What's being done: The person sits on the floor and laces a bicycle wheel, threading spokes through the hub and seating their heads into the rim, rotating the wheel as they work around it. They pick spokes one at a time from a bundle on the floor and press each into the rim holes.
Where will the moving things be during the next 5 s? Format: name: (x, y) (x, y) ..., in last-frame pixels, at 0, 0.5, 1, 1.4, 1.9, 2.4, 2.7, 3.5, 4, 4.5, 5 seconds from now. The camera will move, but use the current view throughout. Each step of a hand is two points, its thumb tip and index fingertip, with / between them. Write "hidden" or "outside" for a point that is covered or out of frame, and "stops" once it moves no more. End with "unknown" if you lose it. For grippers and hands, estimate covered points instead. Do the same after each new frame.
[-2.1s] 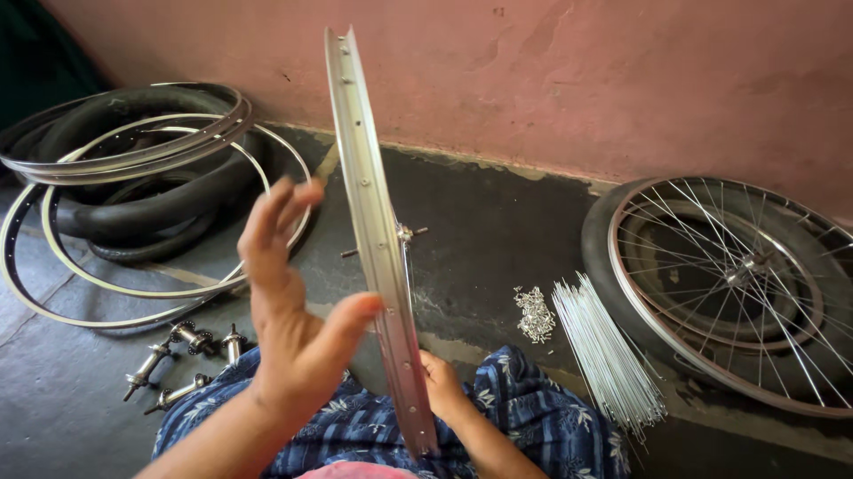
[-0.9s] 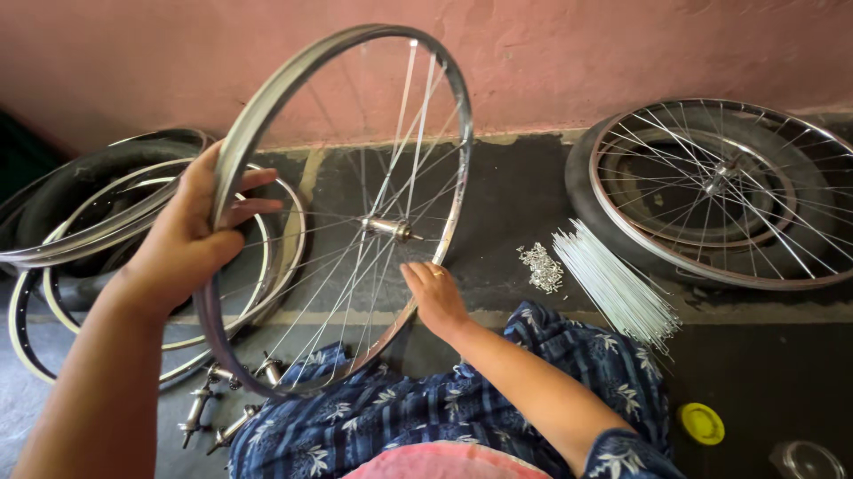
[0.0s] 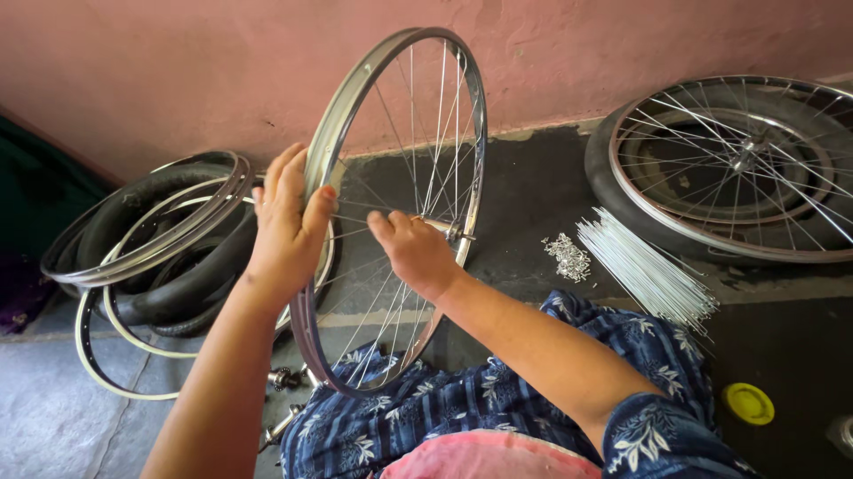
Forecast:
partly laced silver bicycle wheel: (407, 221) (399, 222) (394, 219) (397, 230) (376, 233) (350, 242) (351, 247) (371, 244) (372, 251) stops
left hand: (324, 193)/(306, 152) (316, 235)/(298, 188) (349, 309)/(313, 270) (347, 314)/(355, 278) (287, 365)/(303, 326) (240, 381)/(238, 349) (240, 403)/(242, 365) (289, 405)/(282, 391) (282, 440)/(281, 409) (283, 448)/(286, 412) (283, 454)/(287, 414)
right hand: (389, 238)/(373, 219) (386, 228)/(383, 224) (392, 231)/(384, 229) (394, 264)/(384, 255) (559, 275)/(562, 257) (559, 275)/(562, 269) (569, 266)/(566, 268) (517, 256)/(512, 250) (435, 311)/(442, 310) (435, 312)/(442, 314) (432, 315)/(442, 317)

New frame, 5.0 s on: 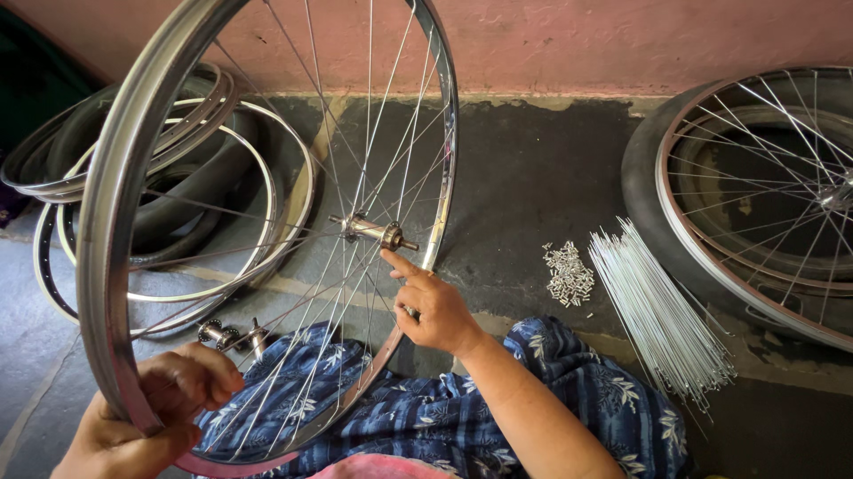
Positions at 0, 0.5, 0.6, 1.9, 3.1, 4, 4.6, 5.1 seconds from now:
partly laced silver bicycle wheel: (339, 226) (339, 225) (339, 226) (400, 220) (402, 228) (393, 233) (390, 233) (386, 235)
small metal spoke nipple: (412, 313) (410, 311) (411, 311) hidden hidden hidden hidden (455, 369)
left hand: (186, 443)/(197, 401) (184, 447)/(198, 403) (182, 447)/(199, 408) (457, 372)/(455, 311) (463, 339)/(477, 334) (467, 328)/(478, 326) (476, 331)/(490, 322) (463, 336)/(482, 334)
right hand: (397, 306)/(407, 311) (395, 307)/(404, 310) (394, 309)/(404, 310) (438, 435)/(437, 428) (520, 433)/(517, 424) (479, 363)/(467, 347) (472, 381)/(464, 374) (472, 392)/(461, 375)

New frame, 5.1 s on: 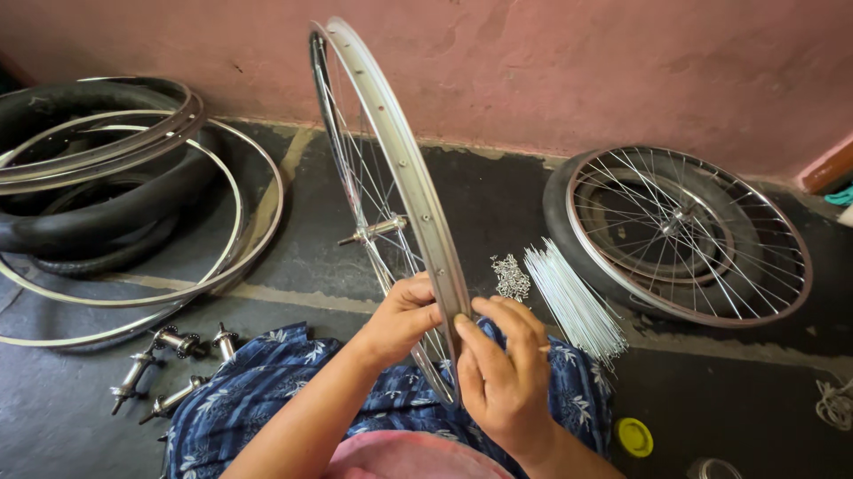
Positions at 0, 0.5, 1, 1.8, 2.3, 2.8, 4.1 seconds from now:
partly laced silver bicycle wheel: (395, 224) (397, 225) (396, 223) (394, 223) (393, 224) (388, 225) (319, 204)
left hand: (450, 309)/(462, 310) (453, 312)/(462, 317) (450, 312)/(459, 322) (440, 312)/(450, 316) (440, 313)/(450, 318) (436, 316)/(446, 322) (215, 94)/(238, 31)
right hand: (467, 340)/(465, 319) (464, 385)/(498, 348) (446, 384)/(476, 354) (441, 382)/(469, 357) (439, 384)/(465, 359) (437, 385)/(462, 359) (466, 289)/(466, 271)

